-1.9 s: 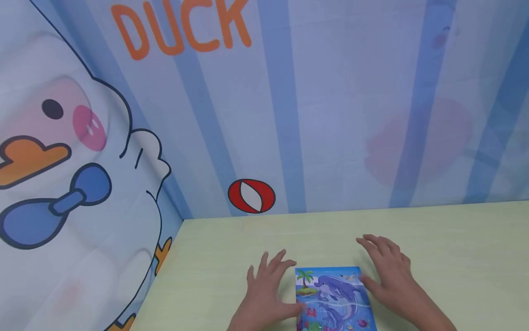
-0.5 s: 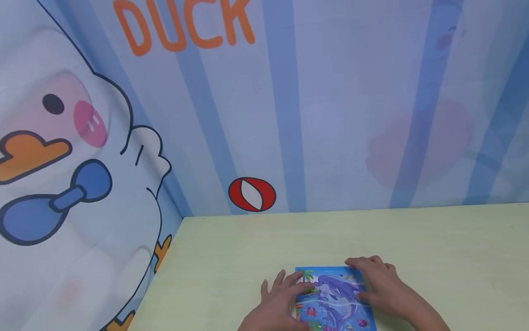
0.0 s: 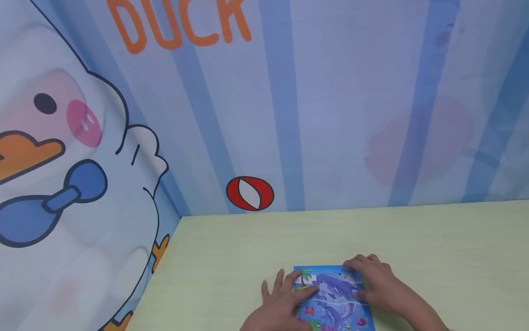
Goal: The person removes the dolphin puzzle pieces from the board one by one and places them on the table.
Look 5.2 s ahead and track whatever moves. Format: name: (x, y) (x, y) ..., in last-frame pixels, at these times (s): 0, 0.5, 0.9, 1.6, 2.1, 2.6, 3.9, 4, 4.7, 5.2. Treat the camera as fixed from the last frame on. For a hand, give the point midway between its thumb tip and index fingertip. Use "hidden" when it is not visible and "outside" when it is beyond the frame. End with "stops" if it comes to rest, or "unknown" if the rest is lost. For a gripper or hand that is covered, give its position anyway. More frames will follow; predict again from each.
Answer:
sky and dolphin tail corner puzzle piece: (349, 279) (349, 279) (349, 279) (349, 278) (348, 278) (347, 279) (348, 279) (348, 279) (359, 280) (378, 276)
right hand: (339, 274) (338, 274) (340, 271) (338, 272) (336, 273) (338, 272) (343, 272) (343, 272) (353, 271) (371, 267)

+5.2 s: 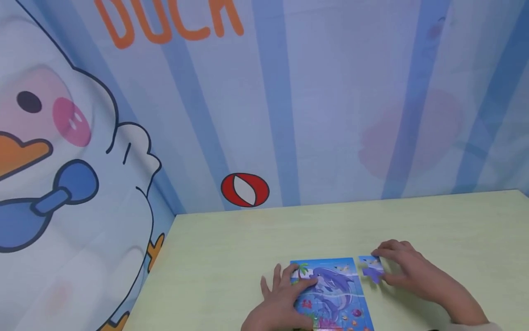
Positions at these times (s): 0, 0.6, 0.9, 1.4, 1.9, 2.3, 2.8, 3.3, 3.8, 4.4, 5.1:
sky and dolphin tail corner puzzle piece: (372, 268) (389, 267) (398, 269) (410, 272) (419, 272) stops
right hand: (365, 259) (382, 259) (391, 260) (403, 262) (412, 262) (413, 259) (409, 249) (395, 246) (373, 249) (347, 255) (331, 264)

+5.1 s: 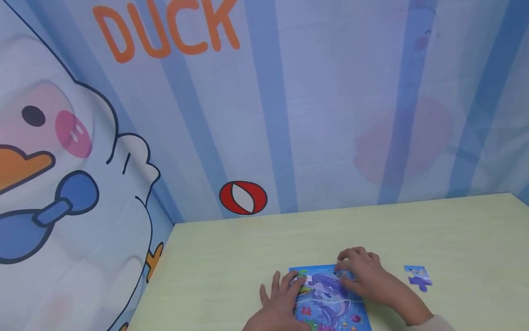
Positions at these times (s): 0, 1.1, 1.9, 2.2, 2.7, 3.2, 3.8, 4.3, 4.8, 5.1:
dolphin head edge puzzle piece: (323, 277) (323, 277) (327, 272) (339, 264) (357, 259) (373, 259) (384, 267) (387, 273) stops
right hand: (330, 270) (327, 270) (332, 266) (344, 258) (361, 253) (376, 254) (386, 260) (390, 264) (390, 259) (381, 255)

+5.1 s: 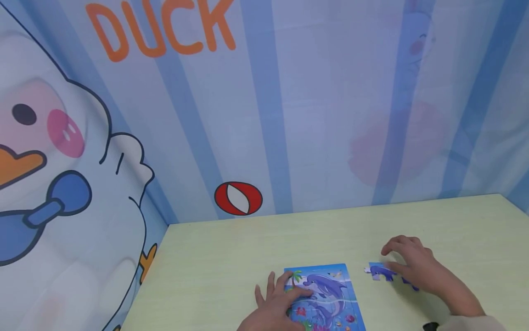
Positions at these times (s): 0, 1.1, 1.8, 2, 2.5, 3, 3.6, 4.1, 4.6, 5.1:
palm tree corner puzzle piece: (297, 279) (297, 279) (297, 279) (297, 279) (297, 279) (299, 279) (296, 282) (300, 283) (314, 290) (306, 289)
right hand: (374, 254) (330, 260) (309, 271) (305, 274) (302, 281) (303, 282) (299, 283) (302, 287) (312, 284) (310, 293)

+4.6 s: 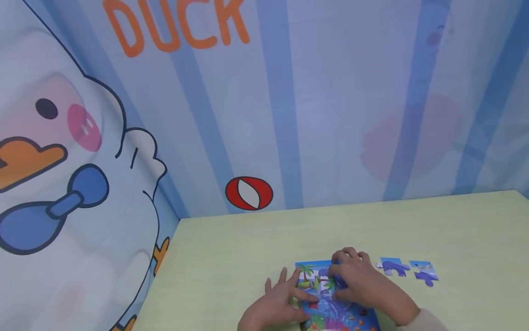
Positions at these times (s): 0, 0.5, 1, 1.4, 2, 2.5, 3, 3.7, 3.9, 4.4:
palm tree corner puzzle piece: (326, 285) (318, 283) (323, 282) (328, 288) (328, 289) (333, 284) (335, 285) (352, 276) (361, 273) (371, 268)
right hand: (323, 279) (322, 288) (326, 285) (333, 286) (331, 290) (336, 285) (336, 281) (352, 270) (362, 269) (368, 260)

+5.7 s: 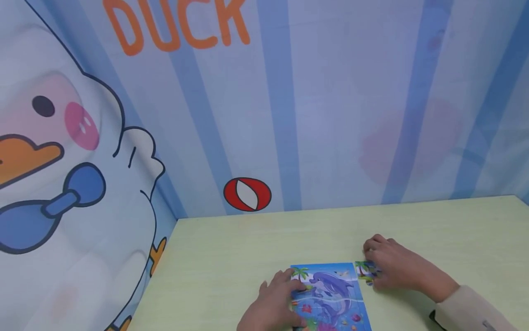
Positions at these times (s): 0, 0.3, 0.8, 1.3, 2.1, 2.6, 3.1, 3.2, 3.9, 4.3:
blue water and dolphin puzzle piece: (350, 294) (350, 294) (350, 294) (350, 294) (350, 291) (350, 291) (350, 291) (350, 291) (348, 285) (361, 287)
left hand: (305, 295) (304, 296) (305, 294) (326, 312) (331, 318) stops
right hand: (362, 263) (351, 274) (341, 289) (344, 293) (344, 286) (342, 286) (343, 287) (343, 286) (339, 267) (353, 258)

